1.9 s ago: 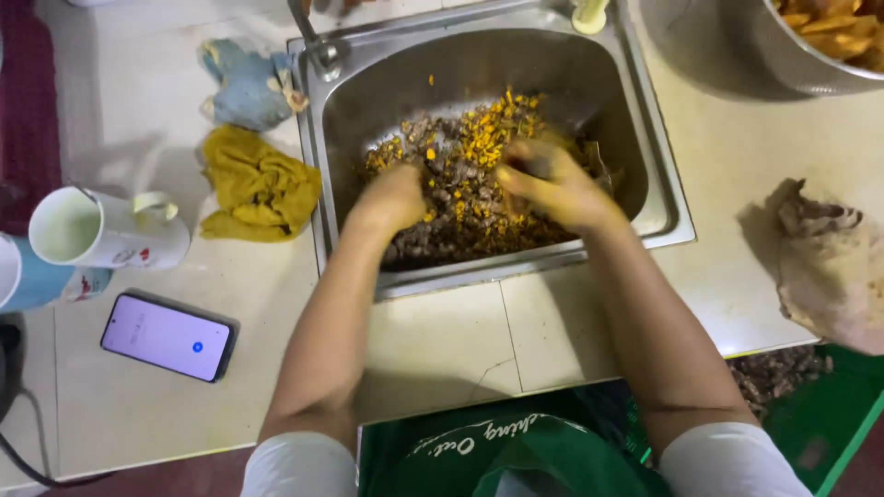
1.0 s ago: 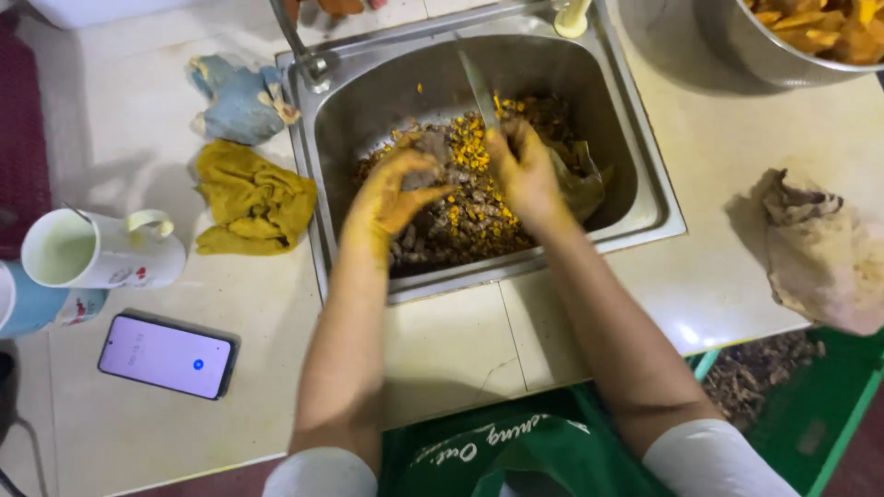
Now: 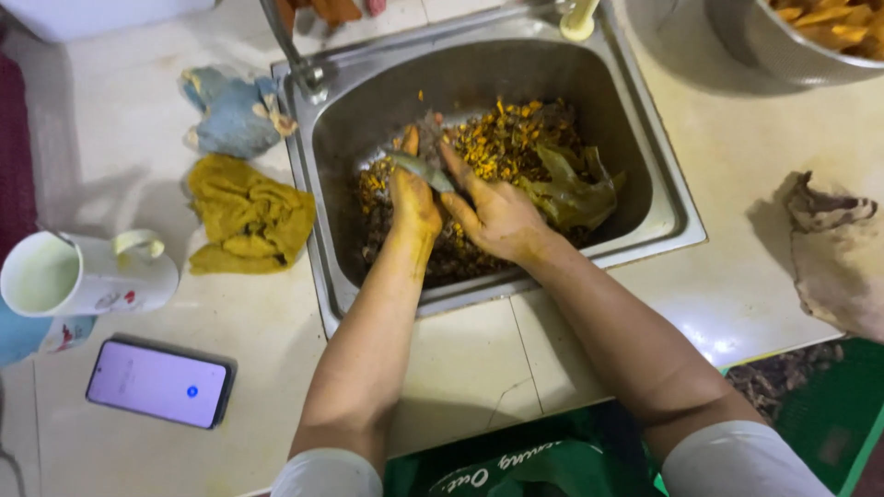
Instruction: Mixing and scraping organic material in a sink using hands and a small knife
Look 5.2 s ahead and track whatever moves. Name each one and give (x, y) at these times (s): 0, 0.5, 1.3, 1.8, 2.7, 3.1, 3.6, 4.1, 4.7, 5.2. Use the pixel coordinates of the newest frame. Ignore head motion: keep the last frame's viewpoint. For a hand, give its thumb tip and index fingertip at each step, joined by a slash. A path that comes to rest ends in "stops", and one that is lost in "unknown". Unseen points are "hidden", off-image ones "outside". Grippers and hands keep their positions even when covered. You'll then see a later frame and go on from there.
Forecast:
small kitchen knife: (434, 178) (432, 186) (434, 189) (436, 176) (447, 167) (451, 184) (449, 183) (452, 169) (448, 174) (441, 177)
turmeric root chunk: (428, 145) (424, 147) (418, 143) (421, 138) (435, 143) (438, 157) (441, 151) (447, 149) (436, 146) (439, 150)
left hand: (413, 123)/(430, 118) (409, 127)/(422, 119) (392, 121)/(424, 121) (402, 134)/(417, 128) (417, 138)/(441, 141) (422, 138)/(438, 148) (419, 135)/(431, 146) (425, 150)/(443, 155) (415, 135)/(425, 143) (413, 144)/(433, 145)
right hand: (449, 196)/(440, 143) (444, 201)/(438, 136) (447, 203)/(447, 152) (449, 190)/(446, 140) (458, 184)/(454, 144) (459, 198)/(457, 147) (453, 195)/(461, 140) stops

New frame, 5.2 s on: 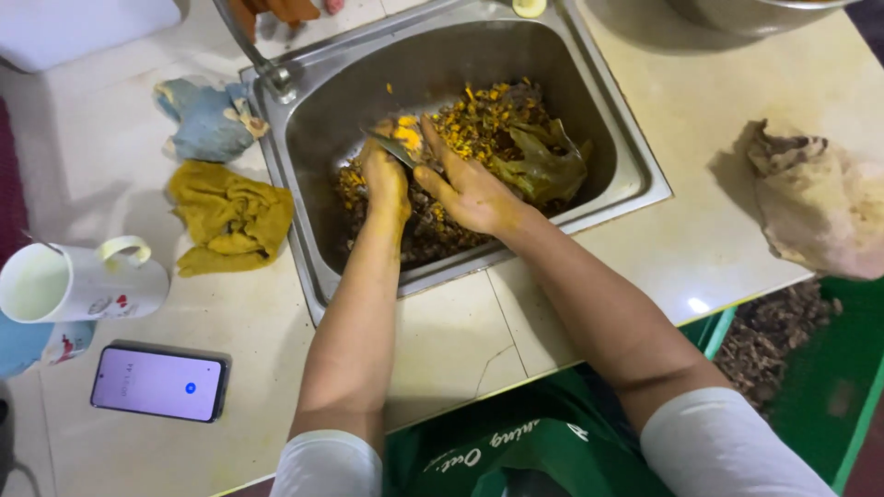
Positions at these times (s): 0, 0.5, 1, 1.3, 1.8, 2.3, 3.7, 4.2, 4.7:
small kitchen knife: (401, 153) (411, 133) (420, 134) (410, 153) (493, 177) (419, 145) (492, 212) (471, 161) (418, 164)
turmeric root chunk: (406, 135) (419, 136) (400, 146) (410, 139) (451, 150) (408, 133) (461, 175) (427, 147) (402, 149)
left hand: (380, 131)/(400, 131) (404, 130)/(417, 133) (384, 117)/(400, 120) (389, 118)/(405, 131) (436, 134)/(443, 131) (392, 123)/(408, 126) (442, 139)/(448, 150) (402, 108)/(420, 125) (382, 118)/(396, 126)
right hand: (415, 166)/(420, 120) (426, 142)/(433, 126) (425, 151)/(434, 114) (419, 161)/(424, 118) (470, 107)/(454, 107) (423, 156)/(424, 127) (465, 126)/(457, 140) (433, 159)/(446, 127) (424, 171)/(430, 123)

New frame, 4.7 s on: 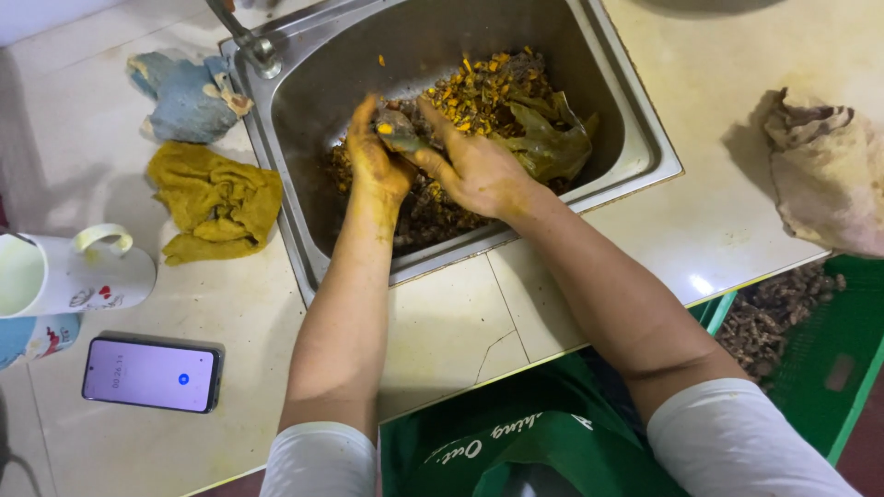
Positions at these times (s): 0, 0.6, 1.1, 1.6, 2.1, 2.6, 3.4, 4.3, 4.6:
small kitchen knife: (412, 144) (401, 130) (419, 121) (405, 128) (412, 124) (420, 120) (431, 118) (433, 109) (426, 114)
turmeric root chunk: (394, 127) (388, 113) (400, 118) (399, 108) (438, 130) (412, 112) (421, 119) (413, 124) (417, 114)
left hand: (372, 93)/(387, 102) (359, 95)/(374, 89) (380, 89)/(394, 90) (388, 113)/(392, 98) (413, 108)/(417, 92) (392, 108)/(408, 116) (413, 112)/(432, 113) (395, 99)/(410, 96) (414, 114)/(433, 117)
right hand: (418, 151)/(423, 98) (408, 140)/(405, 95) (424, 129)/(429, 79) (414, 138)/(412, 88) (468, 90)/(464, 62) (426, 124)/(433, 78) (436, 112)/(443, 79) (431, 109)/(447, 57) (429, 119)/(446, 95)

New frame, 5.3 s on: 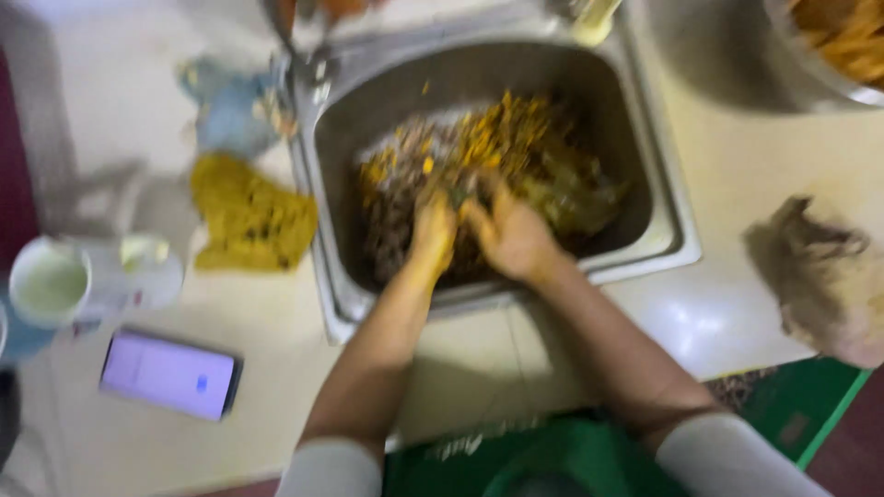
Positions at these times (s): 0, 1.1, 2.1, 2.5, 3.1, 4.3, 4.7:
small kitchen knife: (463, 193) hidden (451, 189) (453, 169) (524, 246) (458, 181) (477, 163)
turmeric root chunk: (450, 186) (476, 146) (448, 154) (449, 145) (463, 151) (454, 149) (464, 166)
left hand: (448, 172)/(458, 157) (476, 165)/(477, 167) (422, 124)/(445, 125) (430, 146)/(443, 142) (439, 138)/(434, 116) (437, 133)/(451, 135) (444, 147)/(473, 141)
right hand: (465, 194)/(482, 163) (490, 144)/(494, 142) (460, 200)/(468, 140) (462, 184)/(463, 135) (487, 159)/(487, 147) (466, 191)/(467, 139) (479, 183)/(488, 124)

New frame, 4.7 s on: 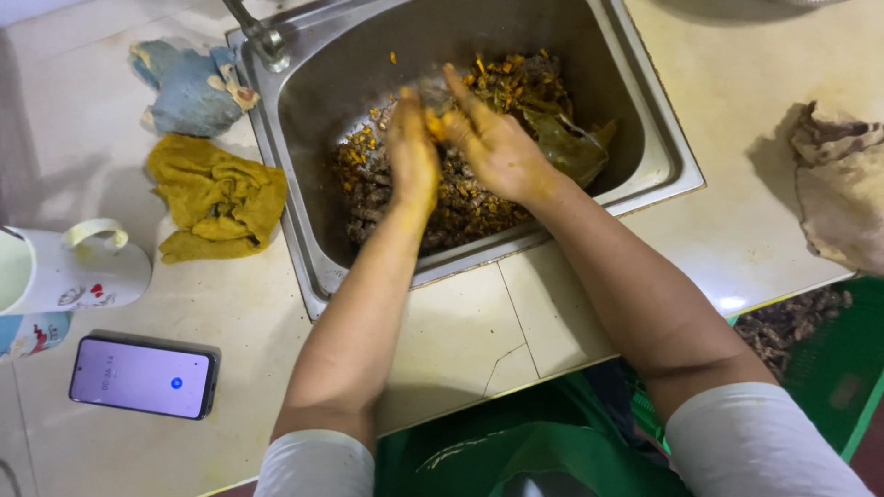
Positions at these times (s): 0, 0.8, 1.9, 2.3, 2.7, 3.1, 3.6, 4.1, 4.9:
small kitchen knife: (442, 102) (428, 115) (499, 119) (529, 121) (492, 162) (467, 159) (445, 153) (420, 147) (428, 110)
turmeric root chunk: (434, 119) (431, 108) (422, 118) (419, 121) (436, 126) (419, 119) (408, 113) (408, 116) (419, 112)
left hand: (409, 97)/(440, 93) (407, 105)/(430, 121) (459, 119)/(469, 152) (398, 90)/(415, 86) (415, 91)/(433, 91) (393, 85)/(416, 91) (382, 84)/(409, 88) (397, 92)/(416, 101) (392, 97)/(394, 87)
right hand: (444, 115)/(450, 64) (442, 125)/(444, 91) (475, 79)/(476, 76) (571, 39)/(465, 92) (482, 86)/(454, 130) (480, 108)/(489, 87) (463, 102)/(456, 69) (433, 157)/(421, 97) (439, 129)/(434, 99)

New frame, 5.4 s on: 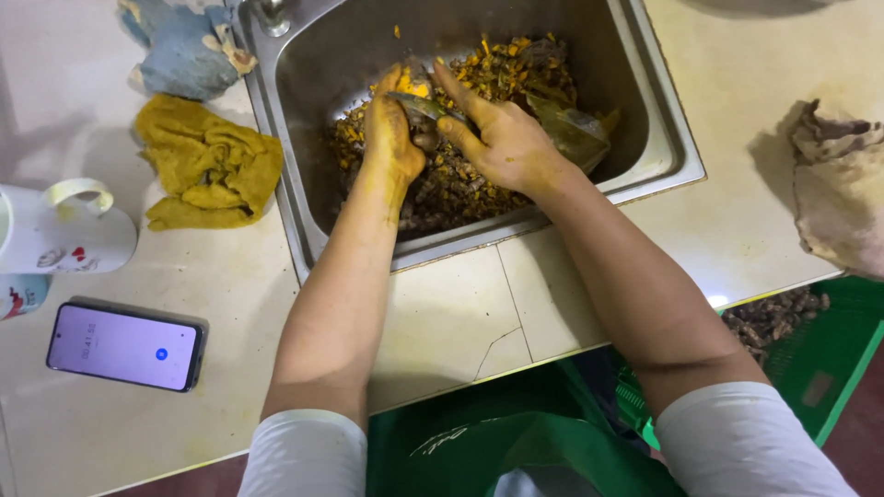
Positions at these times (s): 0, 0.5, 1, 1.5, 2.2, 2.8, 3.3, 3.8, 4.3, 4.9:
small kitchen knife: (431, 109) (455, 90) (437, 98) (420, 106) (426, 104) (429, 104) (432, 103) (444, 67) (439, 100) (429, 100)
turmeric root chunk: (413, 87) (431, 103) (421, 99) (415, 85) (426, 94) (478, 147) (431, 113) (424, 108) (417, 102) (420, 88)
left hand: (399, 69)/(416, 76) (407, 65)/(431, 75) (399, 73)/(424, 86) (394, 77)/(411, 86) (403, 66)/(424, 75) (451, 103)/(464, 131) (411, 81)/(426, 99) (451, 100)/(463, 121) (408, 65)/(413, 64) (407, 75)/(418, 83)
right hand: (444, 120)/(437, 63) (456, 103)/(451, 52) (443, 115)/(433, 64) (436, 120)/(429, 69) (442, 116)/(438, 64) (489, 60)/(471, 74) (448, 112)/(451, 64) (465, 71)/(469, 88) (454, 103)/(477, 109) (441, 110)/(467, 128)

